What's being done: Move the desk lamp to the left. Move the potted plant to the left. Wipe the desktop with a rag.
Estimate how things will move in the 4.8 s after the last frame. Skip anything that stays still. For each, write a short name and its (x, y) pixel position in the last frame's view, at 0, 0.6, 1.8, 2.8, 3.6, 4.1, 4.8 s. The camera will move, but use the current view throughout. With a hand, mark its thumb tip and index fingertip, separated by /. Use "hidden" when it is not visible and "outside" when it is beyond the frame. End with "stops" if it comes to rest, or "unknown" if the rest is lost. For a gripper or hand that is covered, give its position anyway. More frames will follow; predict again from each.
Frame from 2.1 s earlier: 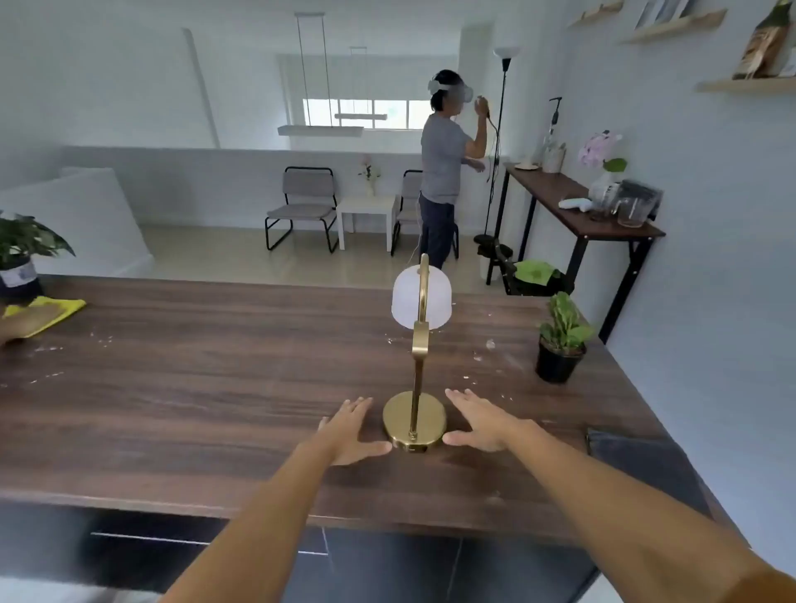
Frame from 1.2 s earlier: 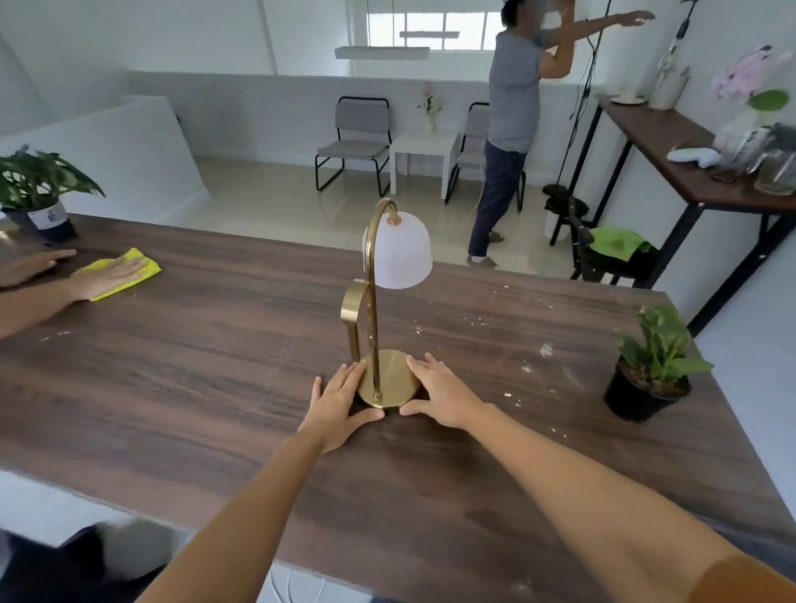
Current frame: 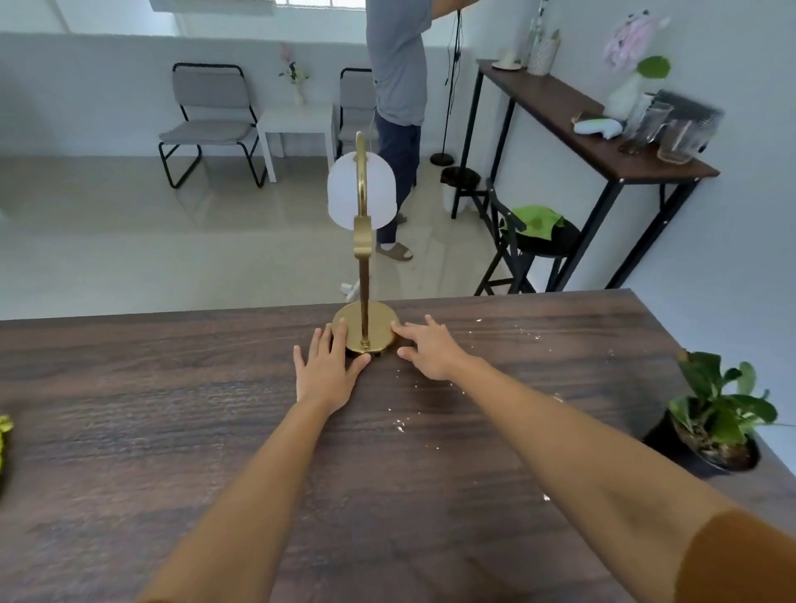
brass desk lamp with white shade: (363, 246) (383, 262) stops
small green plant in black pot: (711, 425) (711, 425) (461, 288) (485, 305) stops
left hand: (365, 351)/(340, 319) (590, 442)/(575, 406) (454, 306)/(443, 302) outside outside outside outside/(561, 547)
right hand: (401, 348)/(395, 320) (725, 516)/(729, 505) (486, 310)/(488, 298) outside (693, 559)/(723, 516) outside outside

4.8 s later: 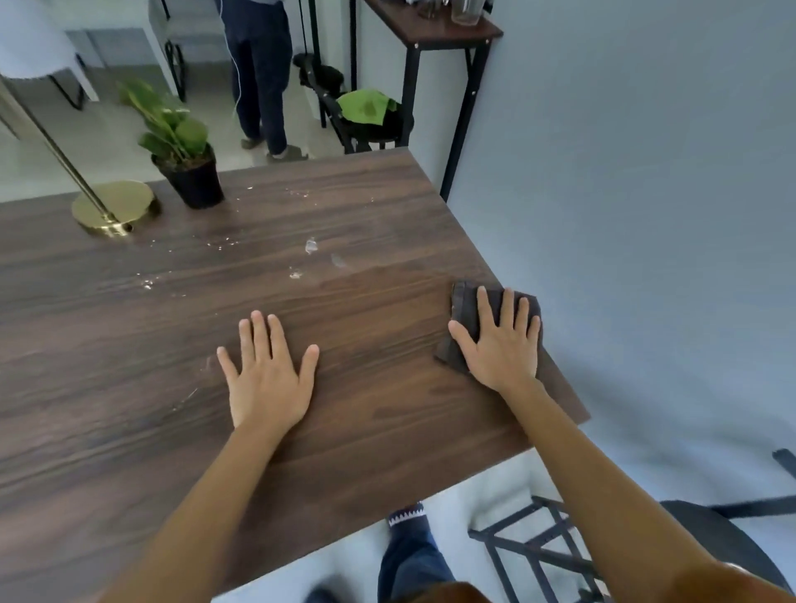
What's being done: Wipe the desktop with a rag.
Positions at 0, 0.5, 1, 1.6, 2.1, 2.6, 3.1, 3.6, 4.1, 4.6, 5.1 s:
dark gray rag: (489, 327) (437, 244) (525, 375) (452, 238) (453, 317) (411, 170) (364, 230) (368, 164) (370, 251) (279, 236) (362, 201)
left hand: (312, 346)/(269, 319) (314, 328)/(270, 305) (319, 337)/(274, 313) (336, 337)/(295, 311) (303, 318)/(247, 304) (316, 307)/(265, 293) (296, 315)/(241, 306) (313, 299)/(265, 287) (292, 285)/(246, 275) (167, 319)/(104, 316) (189, 315)/(131, 317)
right hand: (456, 321)/(486, 290) (416, 249)/(421, 221) (517, 376)/(521, 339) (422, 237)/(435, 212) (422, 327)/(434, 289) (384, 168)/(406, 152) (342, 244)/(333, 218) (343, 162)/(356, 148) (361, 260)/(341, 239) (247, 253)/(246, 224) (333, 204)/(343, 184)

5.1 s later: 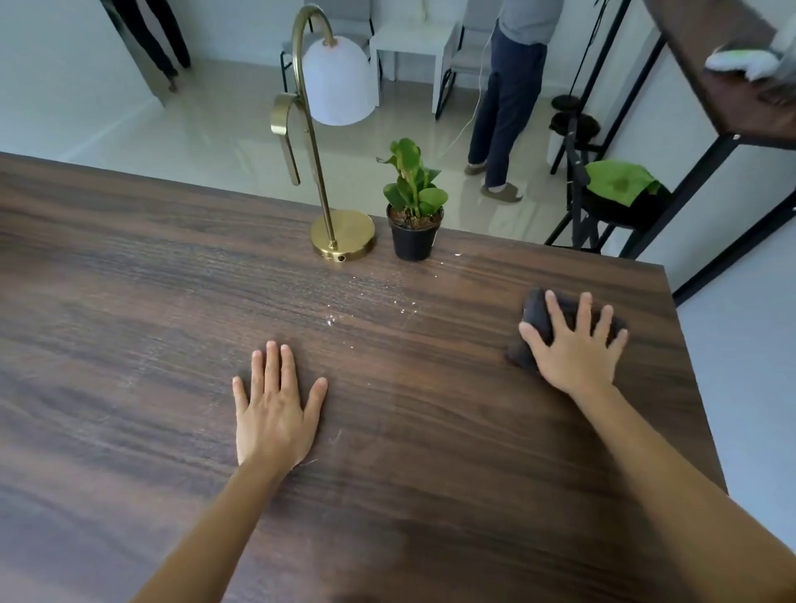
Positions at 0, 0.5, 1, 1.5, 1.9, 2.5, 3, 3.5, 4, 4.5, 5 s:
small green plant in black pot: (414, 210) (414, 210) (380, 195) (375, 202) stops
dark gray rag: (566, 331) (487, 466) (462, 311) (518, 260) (438, 390) (353, 430) (282, 327) (470, 342) (485, 560) outside (230, 457)
left hand: (316, 379)/(278, 347) (406, 259)/(352, 219) (403, 232)/(353, 181) (345, 283)/(337, 243) (265, 315)/(260, 288) (230, 346)/(231, 319) (175, 379)/(175, 350) (165, 395)/(167, 360) (188, 416)/(185, 381) (115, 518)/(125, 465) (78, 496)/(95, 438)
right hand: (527, 321)/(553, 295) (459, 475)/(468, 418) (428, 304)/(443, 276) (490, 252)/(514, 236) (425, 401)/(421, 357) (331, 447)/(335, 397) (245, 325)/(266, 290) (430, 321)/(472, 300) (450, 562)/(472, 497) outside (167, 464)/(207, 402)

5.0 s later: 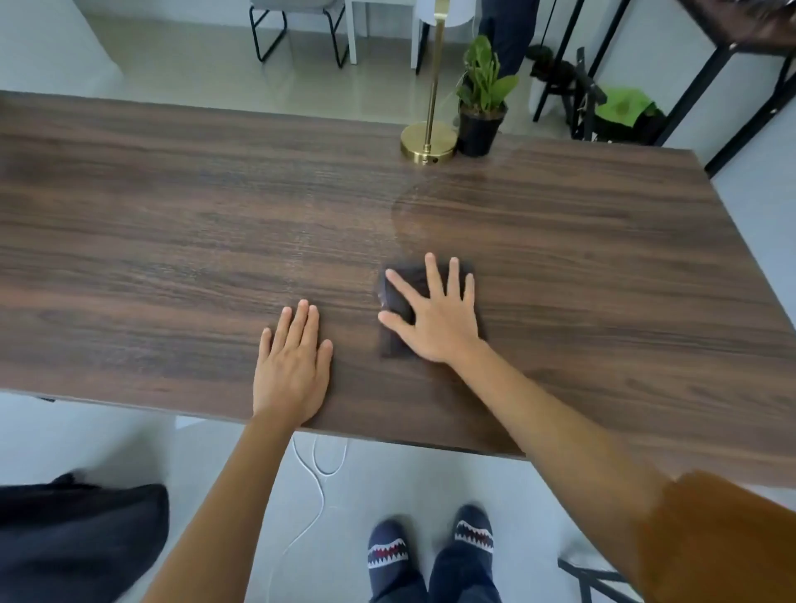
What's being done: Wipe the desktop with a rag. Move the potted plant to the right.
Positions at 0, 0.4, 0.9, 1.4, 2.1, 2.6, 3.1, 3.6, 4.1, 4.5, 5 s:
dark gray rag: (429, 308) (547, 298) (484, 384) (392, 327) (506, 388) (720, 285) (720, 344) outside outside hidden hidden
left hand: (327, 343)/(312, 310) (343, 342)/(329, 309) (326, 351)/(311, 317) (307, 342)/(298, 312) (399, 321)/(382, 286) (494, 312)/(462, 275) (475, 313)/(438, 279) (495, 311)/(461, 277) (507, 248)/(483, 215) (503, 150)/(480, 140) (478, 117)/(469, 107)
right hand: (385, 317)/(395, 274) (510, 292)/(530, 261) (465, 400)/(452, 357) (356, 331)/(360, 295) (459, 386)/(465, 343) (664, 257)/(709, 248) (666, 361)/(684, 299) (761, 434)/(781, 381) (715, 288)/(734, 250) (545, 148)/(544, 141) (503, 118)/(495, 116)

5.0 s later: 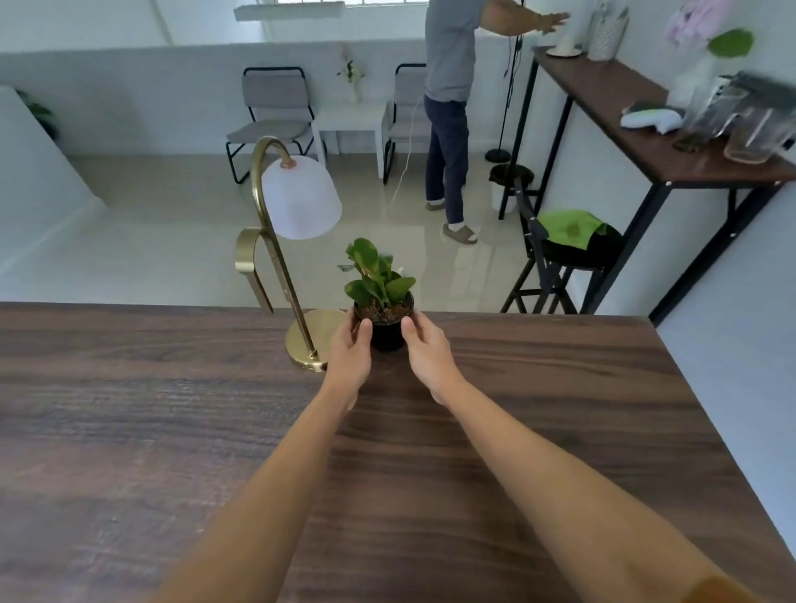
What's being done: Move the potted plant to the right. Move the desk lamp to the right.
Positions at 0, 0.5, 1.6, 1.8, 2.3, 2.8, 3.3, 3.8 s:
brass desk lamp with white shade: (276, 256) (276, 256) (276, 256) (322, 254) (312, 261) (402, 276) (522, 264) (591, 261)
small green plant in black pot: (382, 300) (554, 299) (648, 325) stops
left hand: (370, 318)/(364, 300) (541, 317)/(534, 298) (386, 379)/(360, 359) (380, 384)/(350, 352) (370, 377)/(339, 348) (411, 388)/(412, 360) (477, 367)/(478, 340) (532, 359)/(530, 327)
right hand: (403, 315)/(400, 304) (584, 323)/(576, 314) (426, 325)/(424, 333) (363, 302)/(362, 296) (365, 339)/(380, 314) (433, 373)/(460, 345) (519, 386)/(540, 350) (571, 374)/(591, 344)

